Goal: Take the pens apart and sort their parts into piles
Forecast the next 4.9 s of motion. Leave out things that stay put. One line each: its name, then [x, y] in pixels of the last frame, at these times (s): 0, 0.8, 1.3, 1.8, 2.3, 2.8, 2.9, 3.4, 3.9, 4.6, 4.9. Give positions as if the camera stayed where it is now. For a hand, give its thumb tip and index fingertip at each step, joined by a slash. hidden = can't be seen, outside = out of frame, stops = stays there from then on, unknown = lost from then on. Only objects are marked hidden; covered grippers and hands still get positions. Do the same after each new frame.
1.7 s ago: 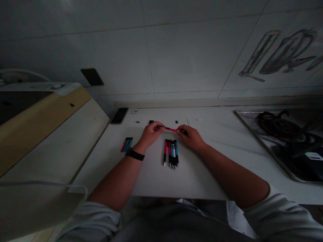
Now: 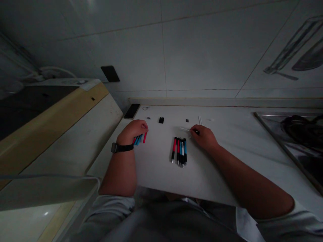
black pen grip: [196, 131] [196, 131] [197, 129] [191, 132] [185, 131] [179, 132] [178, 132] [174, 130] [174, 130] [171, 129] [171, 129]
white ink refill: [186, 129] [186, 129] [188, 126] [197, 120] [195, 123] [196, 124] [196, 124] [204, 122] stops
tiny white plastic pen part: hidden hidden hidden hidden hidden hidden hidden [188, 137] [188, 137] [189, 136] [200, 122]
left hand: [147, 131]/[147, 130] [145, 135]/[144, 134] [160, 126]/[160, 126] [184, 134]/[183, 129] [184, 134]/[183, 129] [183, 133]/[182, 133] [183, 133]/[181, 133] [182, 132]/[180, 133] [181, 132]/[179, 132] [178, 130]/[177, 129] [178, 129]/[176, 129]
right hand: [192, 131]/[190, 132] [192, 130]/[190, 131] [192, 129]/[189, 129] [191, 125]/[192, 125] [189, 128]/[190, 128] [189, 127]/[190, 127] [191, 125]/[192, 125] [205, 122]/[205, 119] [206, 125]/[204, 124] [190, 138]/[190, 135] [202, 125]/[200, 125]

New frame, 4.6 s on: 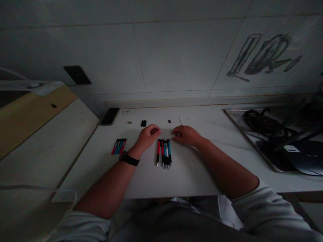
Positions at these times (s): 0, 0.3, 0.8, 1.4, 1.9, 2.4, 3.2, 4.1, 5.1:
tiny white plastic pen part: [172, 136] [180, 122] [195, 117] [193, 119] hidden hidden hidden hidden hidden
small pen spring: hidden hidden hidden hidden hidden [159, 125] [172, 115] [171, 121] hidden
left hand: [161, 131]/[160, 131] [161, 131]/[159, 131] [161, 132]/[160, 132] [162, 133]/[161, 133] [163, 132]/[162, 132] [160, 127]/[159, 128] [158, 126]/[158, 127] [158, 126]/[159, 127] [164, 136]/[164, 126]
right hand: [173, 138]/[173, 135] [183, 124]/[181, 124] [197, 118]/[196, 117] [195, 119]/[194, 118] [194, 111]/[191, 108] [160, 126]/[156, 127] [174, 114]/[173, 115] [175, 121]/[173, 121] [168, 129]/[168, 132]

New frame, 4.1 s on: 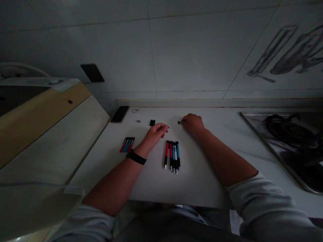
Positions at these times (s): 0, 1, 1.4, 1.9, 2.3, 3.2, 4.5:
black pen grip: hidden [168, 136] [175, 130] stops
silver pen tip: hidden [164, 136] [169, 130] [169, 131] [168, 130] [168, 130] [141, 121]
left hand: [168, 126]/[168, 128] [173, 138]/[174, 127] [173, 136]/[172, 125] [169, 132]/[170, 133] [168, 130]/[169, 131] [169, 131]/[169, 131] [141, 122]/[142, 122]
right hand: [184, 122]/[183, 122] [177, 131]/[177, 134] [179, 129]/[178, 135] [179, 129]/[178, 135] [179, 129]/[178, 134] [179, 129]/[178, 134] [179, 131]/[178, 129]

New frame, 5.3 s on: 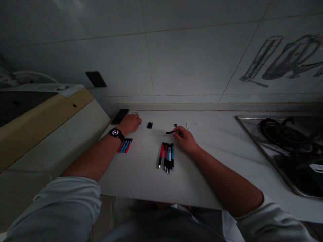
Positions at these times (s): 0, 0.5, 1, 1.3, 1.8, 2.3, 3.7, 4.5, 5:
black pen grip: [170, 132] [169, 133] [169, 134] [169, 134] [169, 134] [169, 134] [153, 125] stops
left hand: [138, 125]/[140, 124] [138, 124]/[140, 124] [137, 125]/[140, 124] [138, 125]/[141, 122] [167, 137]/[174, 131] [167, 139]/[171, 129] [153, 129]/[155, 123] [164, 133]/[166, 132] [164, 134]/[166, 135]
right hand: [173, 134]/[173, 133] [173, 135]/[173, 133] [173, 135]/[173, 134] [173, 135]/[173, 133] [172, 133]/[173, 133] [172, 133]/[172, 134] [172, 134]/[172, 134] [174, 145]/[175, 144] [175, 147]/[177, 145]

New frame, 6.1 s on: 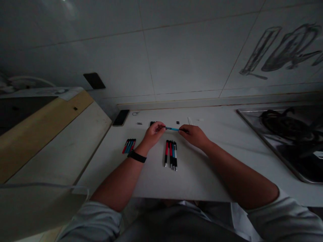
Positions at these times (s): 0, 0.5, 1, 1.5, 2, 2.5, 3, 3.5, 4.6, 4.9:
blue pen barrel: [173, 129] [171, 129] [171, 129] [171, 129] [171, 130] [171, 131] [168, 128] [165, 131] [137, 146] [137, 147]
left hand: [165, 129]/[165, 127] [163, 130]/[163, 129] [162, 129]/[162, 128] [162, 129]/[162, 129] [163, 129]/[162, 129] [163, 130]/[163, 129] [161, 127]/[161, 126] [162, 129]/[163, 128] [141, 138]/[140, 138] [142, 140]/[140, 140]
right hand: [180, 132]/[178, 132] [181, 130]/[179, 132] [180, 131]/[180, 130] [180, 130]/[180, 133] [179, 133]/[179, 133] [178, 135]/[178, 133] [181, 133]/[180, 135] [185, 134]/[185, 135] stops

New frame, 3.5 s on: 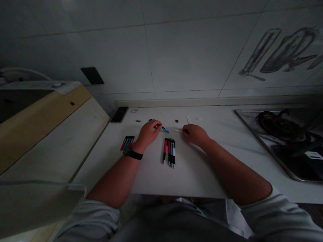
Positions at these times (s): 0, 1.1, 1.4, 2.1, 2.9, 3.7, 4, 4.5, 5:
blue pen barrel: [165, 129] [135, 143] stops
black pen grip with silver tip: [186, 131] [185, 131] [185, 131] [185, 131] [174, 131] [166, 131] [164, 131] stops
white ink refill: [178, 130] [176, 130] [176, 130] [175, 129] [180, 122] [182, 123] [197, 112] [192, 122] [191, 122]
left hand: [161, 127]/[162, 126] [139, 135]/[138, 136] [140, 137]/[139, 137] [137, 138]/[136, 138] [176, 132]/[172, 128] [173, 133]/[172, 131] [170, 132]/[171, 131] stops
right hand: [184, 132]/[183, 133] [183, 132]/[183, 133] [182, 132]/[182, 133] [180, 132]/[180, 133] [176, 128]/[179, 128] [180, 124]/[181, 125] [193, 115]/[193, 115] [194, 122]/[193, 120] [194, 127]/[193, 124]

